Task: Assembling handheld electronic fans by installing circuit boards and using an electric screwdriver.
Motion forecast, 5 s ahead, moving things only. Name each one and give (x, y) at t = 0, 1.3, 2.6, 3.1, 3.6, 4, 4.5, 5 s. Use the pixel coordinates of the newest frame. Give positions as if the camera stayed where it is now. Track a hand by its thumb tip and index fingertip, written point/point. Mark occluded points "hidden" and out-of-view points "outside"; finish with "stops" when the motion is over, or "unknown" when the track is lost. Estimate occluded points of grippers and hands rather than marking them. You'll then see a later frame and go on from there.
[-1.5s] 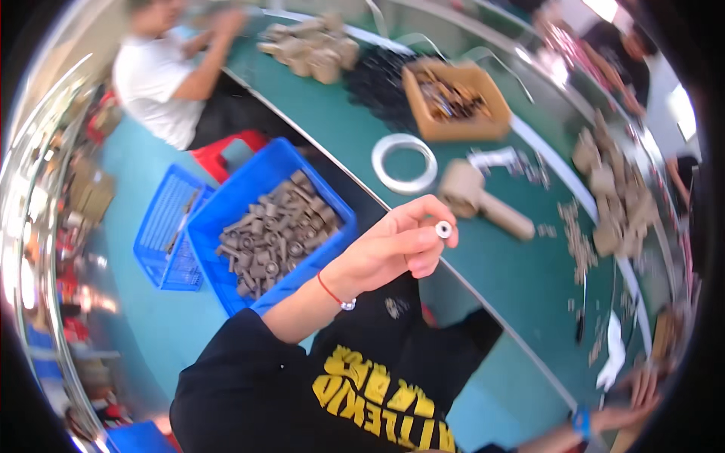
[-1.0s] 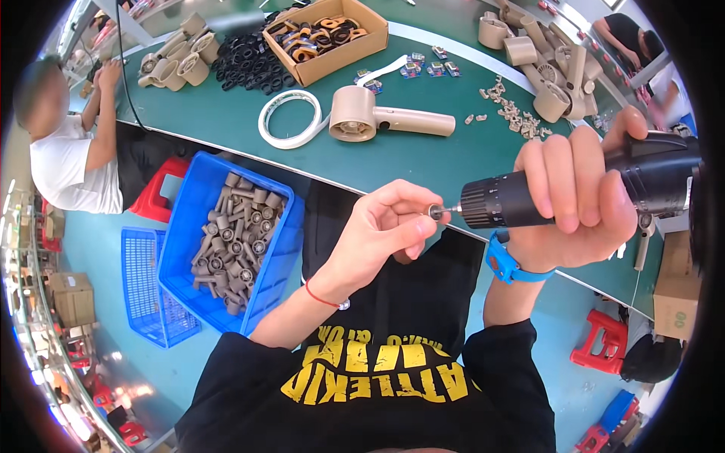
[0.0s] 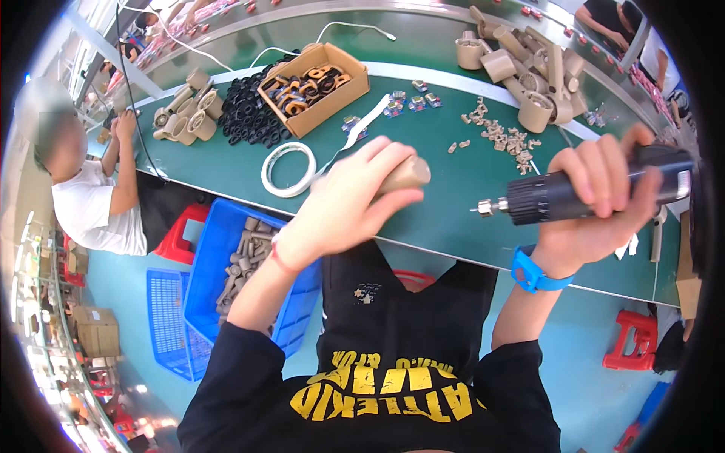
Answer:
black electric screwdriver: (589, 189) (505, 209) (516, 240) (516, 230) (526, 229) (515, 177) (452, 105) (469, 129)
beige handheld fan: (385, 181) (374, 285) (403, 298) (400, 293) (402, 294) (360, 287) (324, 262) (329, 241)
silver magnetizer ring: (485, 208) (412, 265) (435, 278) (434, 272) (442, 273) (427, 229) (352, 172) (359, 193)
left hand: (413, 197)/(410, 162) (409, 298)/(404, 261) (431, 316)/(422, 280) (430, 311)/(422, 278) (433, 313)/(425, 278) (397, 267)/(394, 257) (339, 226)/(342, 209) (354, 208)/(355, 199)
right hand: (652, 183)/(644, 135) (627, 154)/(547, 134) (581, 199)/(577, 167) (582, 194)/(583, 163) (589, 204)/(592, 165) (602, 120)/(545, 83) (552, 74)/(460, 21) (566, 111)/(482, 50)

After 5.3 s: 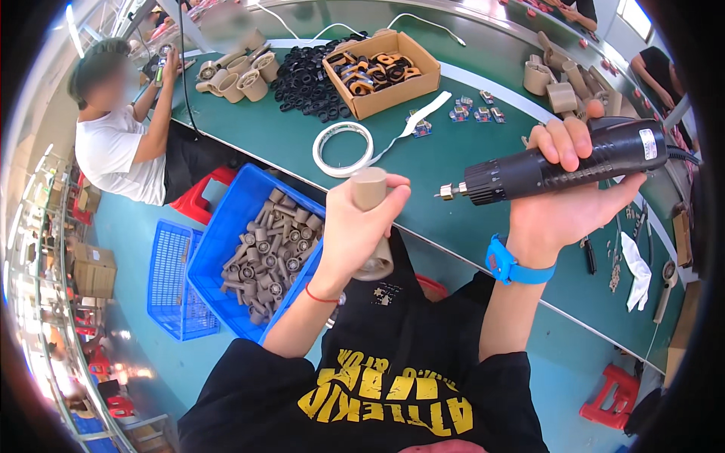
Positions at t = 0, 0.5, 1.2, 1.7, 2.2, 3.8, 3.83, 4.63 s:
black electric screwdriver: (561, 164) (590, 198) (566, 251) (565, 257) (565, 253) (565, 278) (565, 279) (579, 295)
beige handheld fan: (370, 224) (379, 199) (420, 289) (424, 291) (424, 290) (439, 312) (439, 312) (444, 321)
silver magnetizer ring: (446, 193) (494, 210) (454, 280) (460, 284) (462, 279) (475, 301) (475, 301) (486, 313)
left hand: (407, 192)/(407, 191) (416, 195)/(411, 180) (452, 315)/(449, 282) (460, 315)/(445, 292) (461, 311)/(444, 289) (458, 333)/(458, 299) (458, 334)/(459, 300) (459, 348)/(466, 306)
right hand: (639, 176)/(594, 101) (650, 216)/(627, 150) (655, 220)/(630, 184) (659, 246)/(627, 221) (658, 243)/(626, 220) (635, 240)/(630, 230) (635, 241)/(629, 231) (648, 273)/(643, 259)

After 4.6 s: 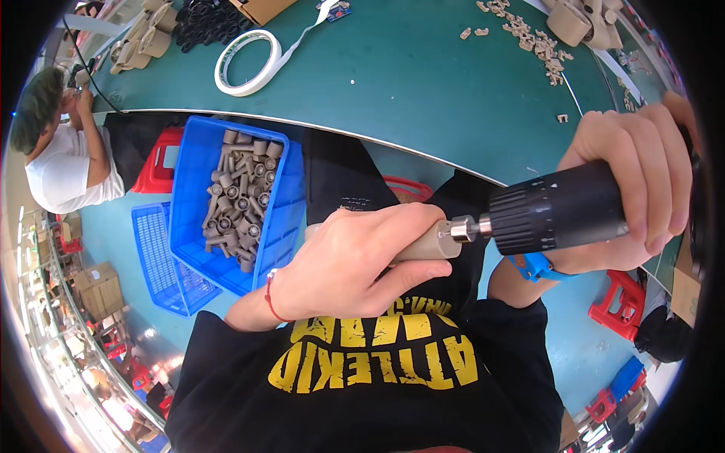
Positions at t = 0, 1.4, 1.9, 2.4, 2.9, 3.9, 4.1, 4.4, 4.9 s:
black electric screwdriver: (595, 204) (592, 222) (610, 230) (610, 237) (610, 240) (613, 244) (615, 243) (621, 238) (621, 208)
beige handheld fan: (408, 243) (422, 258) (425, 262) (427, 263) (427, 263) (428, 263) (430, 262) (430, 261) (401, 227)
silver magnetizer ring: (462, 229) (469, 246) (485, 250) (485, 252) (485, 255) (490, 255) (492, 254) (499, 253) (499, 221)
left hand: (435, 277)/(434, 220) (442, 288)/(446, 239) (445, 294)/(450, 245) (448, 294)/(453, 246) unknown

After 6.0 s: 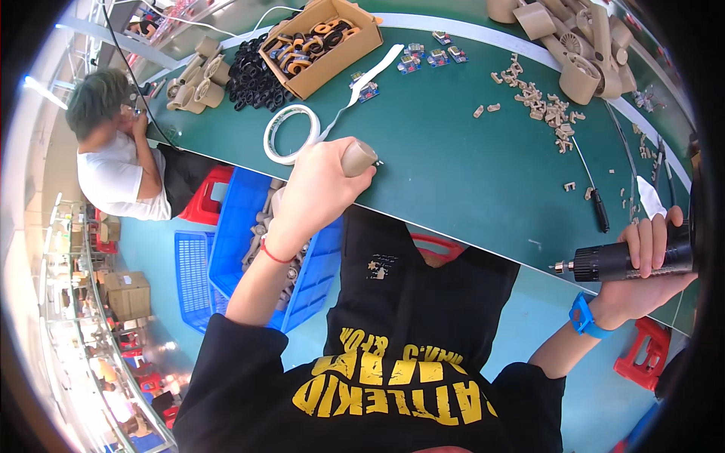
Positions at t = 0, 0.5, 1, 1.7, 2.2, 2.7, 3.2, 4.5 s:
black electric screwdriver: (632, 260) (628, 251) (632, 250) (639, 253) (632, 276) (614, 276) (617, 292) (578, 123)
beige handheld fan: (338, 170) (323, 176) (334, 165) (192, 151) (158, 139) (165, 138) (177, 129) (165, 128)
silver magnetizer ring: (560, 267) (553, 262) (557, 266) (565, 268) (564, 286) (539, 290) (541, 302) (458, 150)
left hand: (369, 171)/(364, 161) (373, 174)/(371, 160) (376, 172)/(383, 166) (214, 119)/(214, 110) (165, 119)/(163, 123) (177, 118)/(176, 123) (163, 120)/(168, 122) (149, 108)/(153, 105)

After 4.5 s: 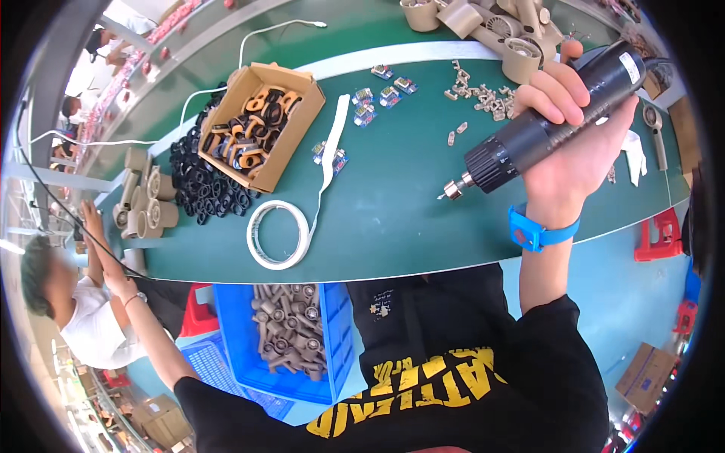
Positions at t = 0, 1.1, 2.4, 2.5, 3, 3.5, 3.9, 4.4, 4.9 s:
black electric screwdriver: (552, 121) (620, 139) (599, 130) (603, 130) (656, 154) (644, 121) (651, 158) (651, 154) (654, 164)
pair of small blue circuit boards: (330, 156) (330, 156) (330, 156) (330, 156) (330, 156) (330, 156) (330, 156) (364, 170) (363, 168)
left hand: (105, 251)/(106, 243) (143, 66)/(138, 74) unknown
right hand: (621, 85)/(572, 46) (656, 138)/(643, 105) (638, 119)/(615, 90) (642, 121)/(618, 91) unknown

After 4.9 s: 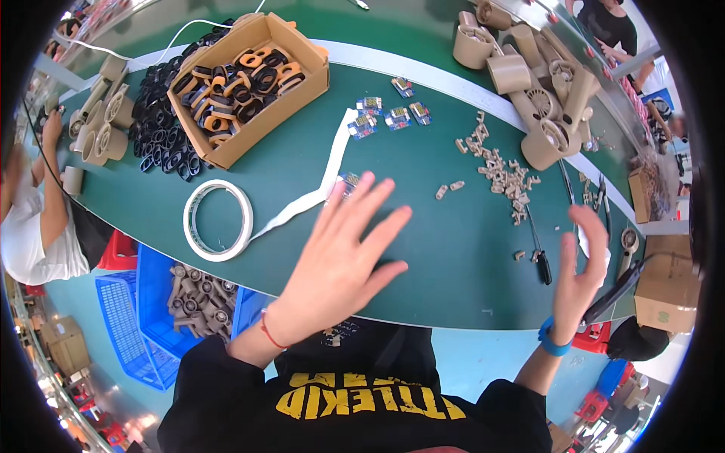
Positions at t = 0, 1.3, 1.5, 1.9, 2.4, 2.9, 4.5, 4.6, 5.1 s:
pair of small blue circuit boards: (347, 187) (370, 207) stops
small blue circuit board with display: (361, 127) (361, 127) (361, 127) (361, 127) (361, 127) (419, 123) (437, 311) (448, 311) (431, 304)
slim metal utility knife: (568, 185) (568, 185) (568, 185) (568, 185) (568, 185) (568, 185) (568, 185) (572, 174) (622, 313)
left hand: (390, 265)/(406, 215) (338, 248)/(341, 261) (348, 243)/(350, 259) (339, 246)/(340, 264) (357, 141)/(342, 121) (393, 133)/(397, 115) (415, 311)/(440, 293) (425, 315)/(454, 296) (419, 307)/(443, 279)
right hand: (572, 235)/(577, 215) (515, 415)/(526, 415) (496, 420)/(508, 431) (439, 278)/(429, 272) (414, 282)/(415, 275) (434, 240)/(446, 229) (574, 200)/(580, 184) (573, 189)/(574, 167) (622, 288)/(625, 239)

